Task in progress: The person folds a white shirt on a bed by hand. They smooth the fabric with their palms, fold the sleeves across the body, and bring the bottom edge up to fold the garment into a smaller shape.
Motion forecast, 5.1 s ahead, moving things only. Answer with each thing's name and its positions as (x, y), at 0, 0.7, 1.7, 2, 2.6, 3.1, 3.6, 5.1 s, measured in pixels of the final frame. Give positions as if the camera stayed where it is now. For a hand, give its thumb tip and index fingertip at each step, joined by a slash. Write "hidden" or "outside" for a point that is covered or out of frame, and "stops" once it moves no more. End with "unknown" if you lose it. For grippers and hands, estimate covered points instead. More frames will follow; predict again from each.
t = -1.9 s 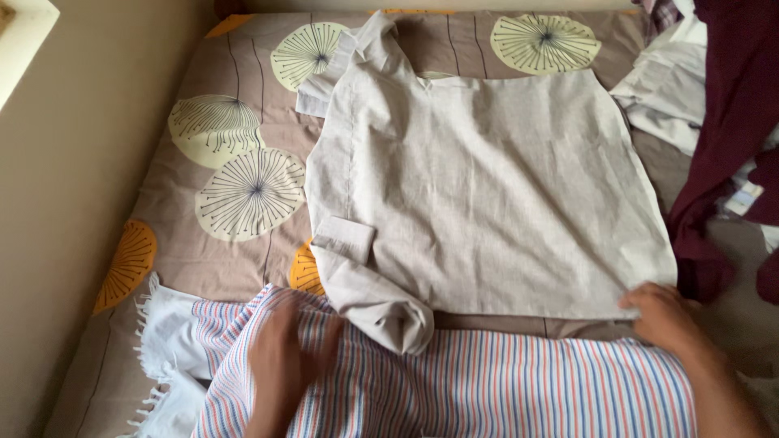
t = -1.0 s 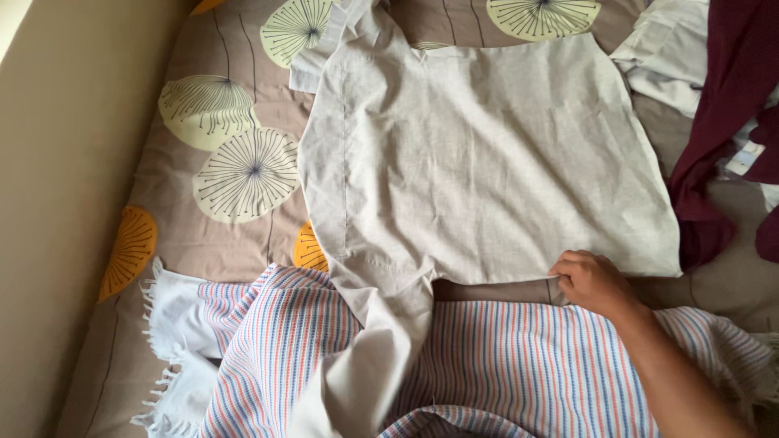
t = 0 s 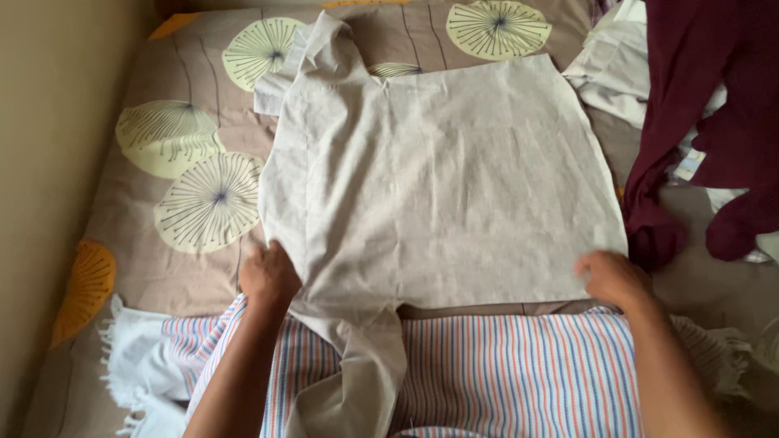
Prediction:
white long-sleeved shirt: (432, 189) (419, 190) (420, 202) stops
left hand: (285, 271)/(273, 256) (324, 227)/(295, 211) (347, 205)/(325, 176) (312, 198)/(284, 173) (312, 199)/(283, 174) (308, 198)/(281, 173) (312, 199)/(286, 174) (343, 129)/(323, 105)
right hand: (598, 283)/(580, 274) (530, 210)/(551, 184) (444, 208)/(450, 180) (559, 155)/(583, 142) (540, 122)/(555, 106) (426, 138)/(430, 109) (419, 133)/(426, 101) (485, 109)/(506, 84)

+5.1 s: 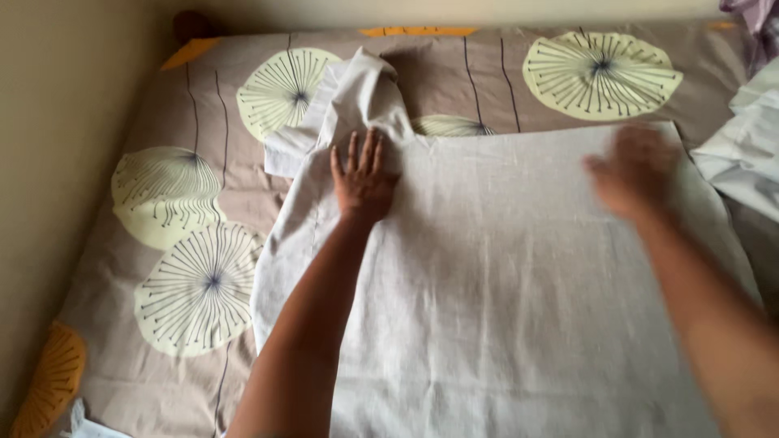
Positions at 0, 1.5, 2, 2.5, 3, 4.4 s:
left hand: (399, 173)/(376, 139) (428, 327)/(407, 286) (355, 339)/(323, 304) (444, 388)/(392, 351) (372, 356)/(319, 348) (359, 345)/(312, 317)
right hand: (587, 157)/(621, 124) (563, 326)/(586, 292) (657, 354)/(698, 326) (483, 399)/(518, 358) (710, 377)/(773, 381) (681, 313)/(715, 277)

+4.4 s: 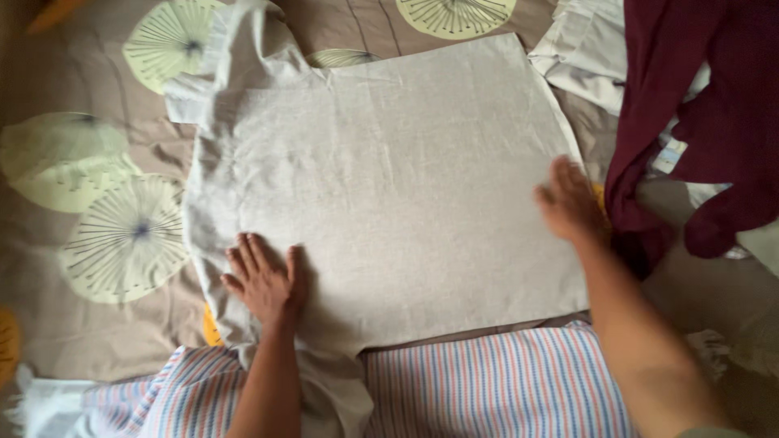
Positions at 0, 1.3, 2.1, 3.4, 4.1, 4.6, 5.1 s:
white long-sleeved shirt: (383, 195) (383, 195) (383, 195) (383, 195) (383, 195) (396, 198) (398, 165)
left hand: (293, 249)/(248, 235) (395, 195)/(365, 156) (332, 225)/(313, 195) (351, 269)/(312, 242) (321, 345)/(318, 302) (306, 402)/(315, 382) (212, 225)/(229, 211)
right hand: (540, 191)/(560, 161) (425, 171)/(426, 137) (428, 216)/(436, 181) (429, 293)/(431, 253) (579, 292)/(574, 253) (596, 281)/(590, 269) (597, 186)/(601, 180)

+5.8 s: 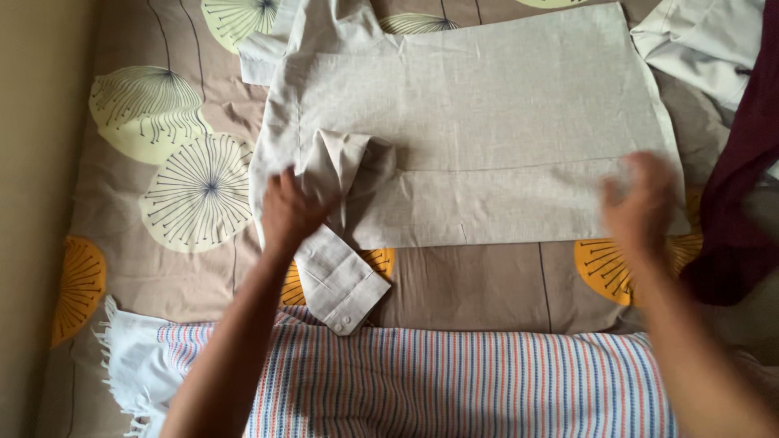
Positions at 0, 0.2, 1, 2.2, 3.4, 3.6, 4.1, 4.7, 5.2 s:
white long-sleeved shirt: (456, 140) (459, 161) (456, 156) (451, 162) stops
left hand: (337, 196)/(287, 164) (351, 256)/(297, 212) (328, 147)/(317, 124) (400, 235)/(402, 203) (356, 251)/(337, 213) (338, 237)/(305, 203) (423, 242)/(410, 201) (434, 232)/(431, 194) (386, 240)/(364, 202)
right hand: (607, 177)/(625, 161) (504, 252)/(515, 214) (505, 252)/(514, 214) (469, 228)/(483, 192) (568, 205)/(588, 174) (593, 210)/(618, 184) (460, 227)/(463, 193) (466, 231)/(473, 200) (574, 194)/(602, 169)

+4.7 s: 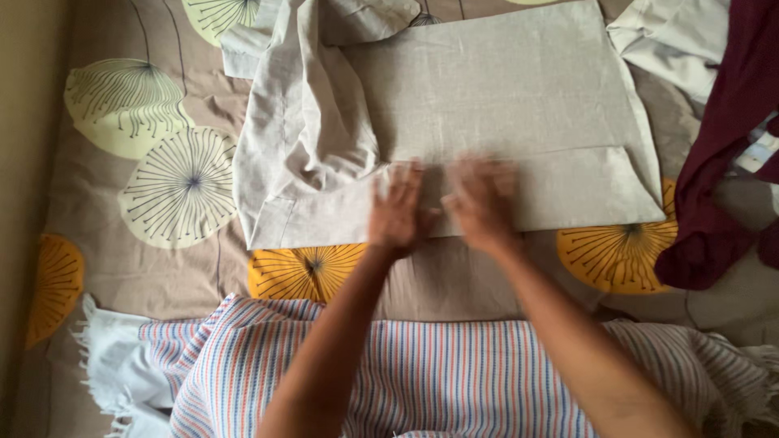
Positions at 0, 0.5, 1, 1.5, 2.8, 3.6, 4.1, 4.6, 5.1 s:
left hand: (420, 203)/(416, 164) (371, 211)/(348, 174) (404, 203)/(393, 166) (439, 203)/(424, 161) (412, 221)/(394, 179) (378, 218)/(353, 180) (444, 211)/(437, 173) (383, 213)/(366, 174) (284, 253)/(293, 233)
right hand: (452, 202)/(458, 169) (557, 162)/(584, 137) (499, 189)/(515, 155) (448, 201)/(455, 164) (530, 179)/(545, 150) (597, 180)/(625, 157) (433, 212)/(435, 172) (586, 170)/(612, 137) (626, 231)/(621, 212)

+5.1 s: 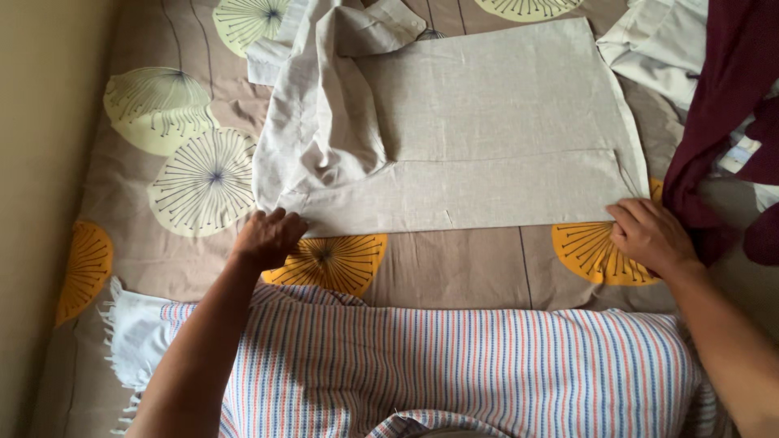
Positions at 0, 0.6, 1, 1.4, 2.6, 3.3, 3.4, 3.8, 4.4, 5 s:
white long-sleeved shirt: (441, 131) (443, 130) (446, 172) (446, 178) (440, 194) stops
left hand: (294, 244)/(303, 226) (274, 232)/(280, 230) (263, 259)/(270, 268) (294, 242)/(286, 236) (397, 337)/(404, 344) (388, 265)/(397, 270) (386, 263)/(396, 268) (402, 257)/(396, 252) (378, 176)/(344, 144) (429, 169)/(416, 131)
right hand: (618, 224)/(612, 206) (651, 218)/(646, 211) (664, 268)/(659, 261) (663, 253)/(647, 246) (500, 264)/(504, 219) (459, 265)/(469, 219) (450, 255)/(459, 209) (473, 245)/(465, 229) (491, 181)/(496, 147) (425, 166)/(425, 135)

